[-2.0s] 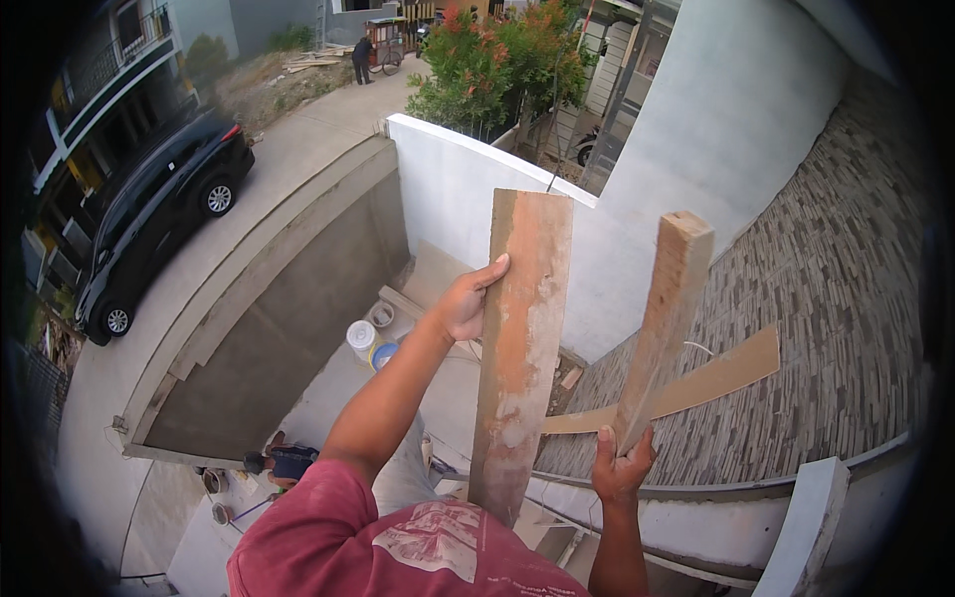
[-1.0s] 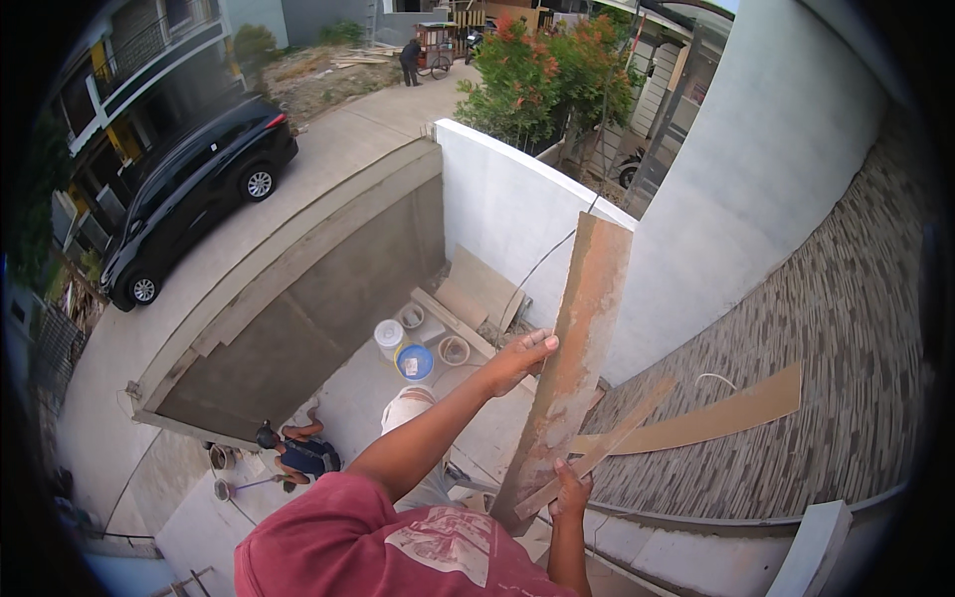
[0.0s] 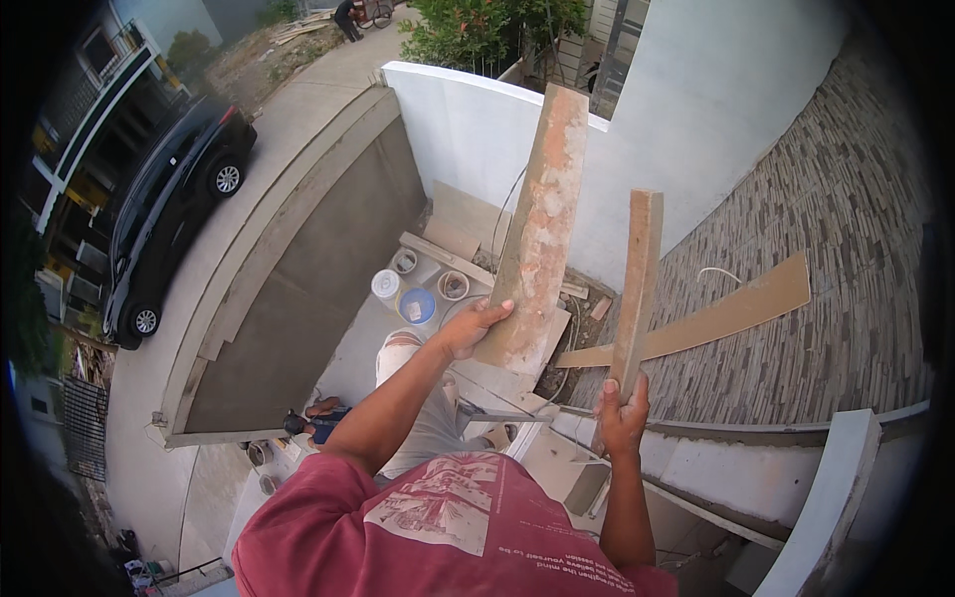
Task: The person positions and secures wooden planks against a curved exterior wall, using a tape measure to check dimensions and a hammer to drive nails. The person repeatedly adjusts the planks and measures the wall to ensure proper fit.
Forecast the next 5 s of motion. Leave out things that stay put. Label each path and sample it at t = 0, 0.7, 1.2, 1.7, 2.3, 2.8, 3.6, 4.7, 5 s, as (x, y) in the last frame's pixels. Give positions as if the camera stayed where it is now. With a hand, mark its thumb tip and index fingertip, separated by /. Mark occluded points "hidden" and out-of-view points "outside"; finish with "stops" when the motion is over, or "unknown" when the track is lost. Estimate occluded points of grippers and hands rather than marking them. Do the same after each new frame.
wide flat plank with nails: (539, 231) (526, 221) (538, 226) (562, 231) (573, 294) (564, 326) (632, 174) hidden hidden
square wooden stick: (634, 313) (635, 349) (573, 367) (561, 368) (596, 316) (651, 291) hidden hidden hidden
left hand: (511, 305)/(520, 306) (493, 276)/(505, 277) (495, 289)/(506, 285) (500, 329)/(511, 312) (463, 371)/(478, 347) (423, 390)/(442, 368) (475, 308)/(472, 292) (734, 463)/(769, 492) (830, 416)/(851, 450)
right hand: (604, 381)/(615, 373) (597, 418)/(616, 406) (593, 429)/(613, 420) (570, 430)/(588, 430) (613, 361)/(633, 367) (653, 334)/(665, 344) unknown

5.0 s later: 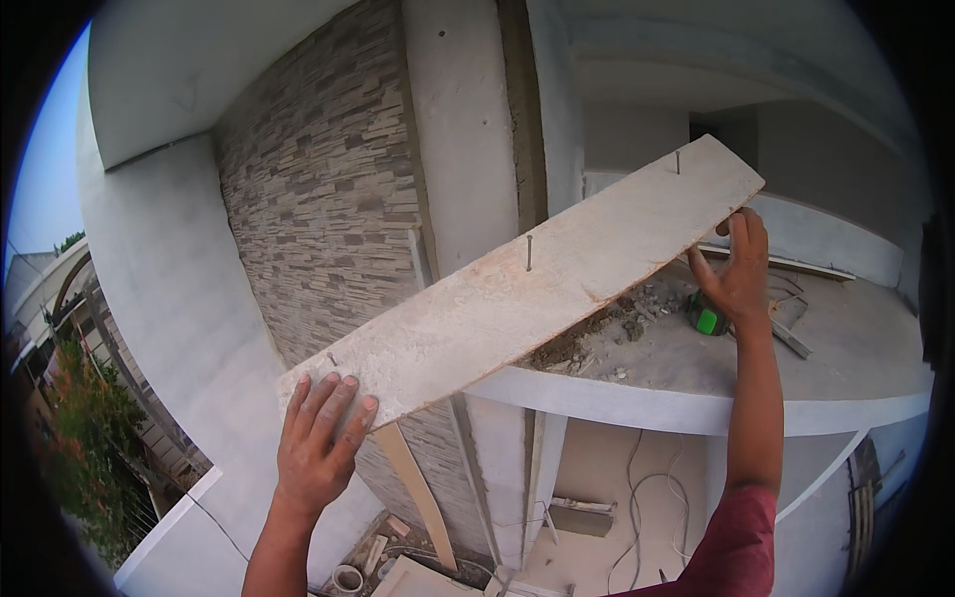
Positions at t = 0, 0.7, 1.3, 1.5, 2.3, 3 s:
wide flat plank with nails: (530, 287) (439, 246) (460, 154) (500, 91) (588, 171) (540, 133)
left hand: (348, 427)/(371, 401) (252, 281)/(279, 248) (252, 113)/(288, 49) (285, 150)/(221, 95) (457, 325)/(430, 314) (459, 329)/(433, 320)
right hand: (698, 245)/(722, 209) (644, 329)/(638, 215) (636, 313)/(641, 201) (636, 275)/(661, 168) (562, 230)/(592, 186) (525, 238)/(560, 192)

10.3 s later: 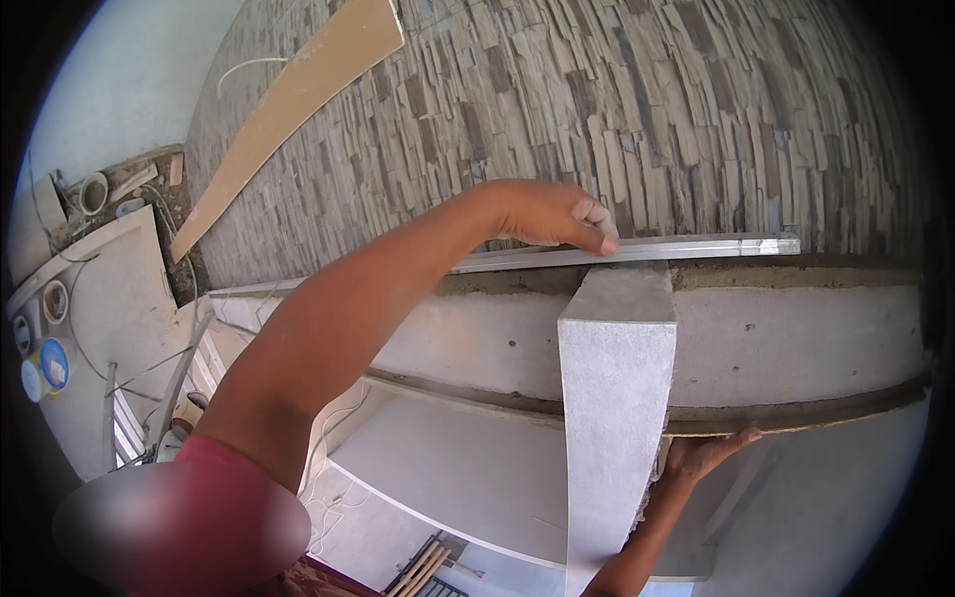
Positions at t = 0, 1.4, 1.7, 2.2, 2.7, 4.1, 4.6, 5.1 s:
wide flat plank with nails: hidden (807, 412) (801, 405) (798, 389) (804, 386) (772, 379) (788, 374) (789, 377)
left hand: (621, 256)/(607, 244) (694, 294)/(669, 225) (692, 293)/(670, 209) (677, 291)/(667, 194) (707, 265)/(700, 171) (753, 242)/(701, 156) (745, 241)/(699, 168) (741, 219)/(699, 160)

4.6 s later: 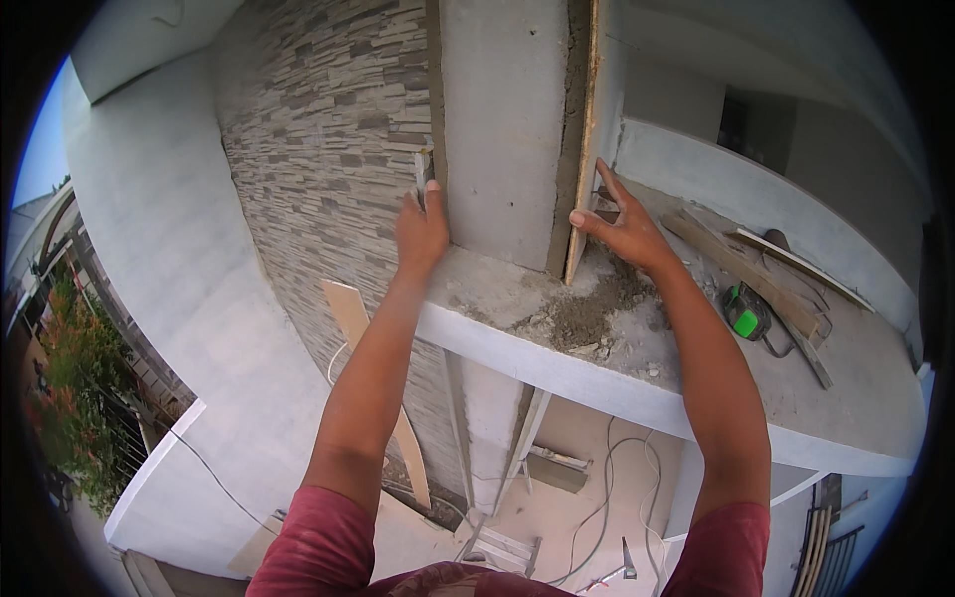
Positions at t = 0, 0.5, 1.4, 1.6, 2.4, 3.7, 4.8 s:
wide flat plank with nails: (592, 104) (594, 103) (597, 112) (597, 112) (754, 167) (692, 78) (599, 48)
short cement-stained aluminium bar: (783, 321) (783, 321) (783, 321) (783, 321) (848, 226) (723, 61) (635, 65)
left hand: (434, 182)/(413, 192) (424, 182)/(410, 190) (420, 181)/(390, 180) (421, 181)/(391, 180) (440, 186)/(413, 170) (579, 242)/(516, 185) (602, 242)/(527, 188)
right hand: (566, 218)/(600, 162) (574, 207)/(606, 160) (822, 229)/(821, 226) (825, 330)/(832, 325) (836, 267)/(823, 261) (715, 87)/(696, 90) (616, 119)/(642, 106)

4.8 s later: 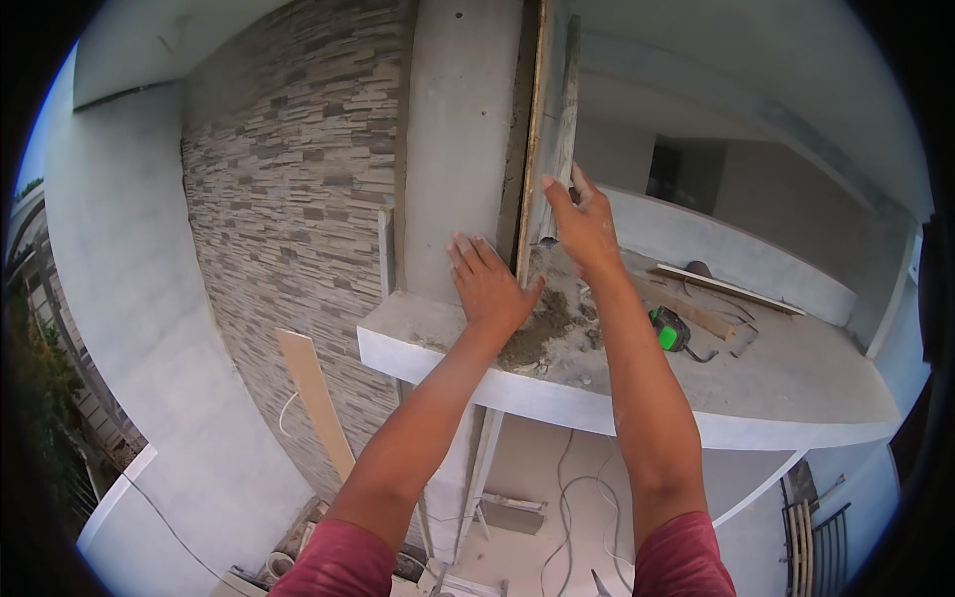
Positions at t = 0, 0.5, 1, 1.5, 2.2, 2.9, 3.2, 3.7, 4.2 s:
wide flat plank with nails: (536, 119) (538, 161) stops
short cement-stained aluminium bar: (564, 131) (631, 198) (593, 244) (601, 237) (593, 241) (580, 239) (556, 253) (536, 250) (552, 228)
left hand: (536, 280)/(471, 237) (508, 248)/(457, 223) (563, 338)/(568, 332) (560, 359)/(555, 350) (561, 359)/(551, 342) (558, 351)/(551, 340) (551, 349)/(543, 338) (547, 344)/(542, 331) (546, 342)/(541, 332)
right hand: (545, 179)/(568, 165) (583, 324)/(621, 286) (719, 349)/(715, 350) (734, 345)/(743, 339) (778, 351)/(774, 359) (728, 324)/(730, 322) (757, 316)/(758, 324) (785, 397)/(796, 390) (813, 406)/(817, 405)

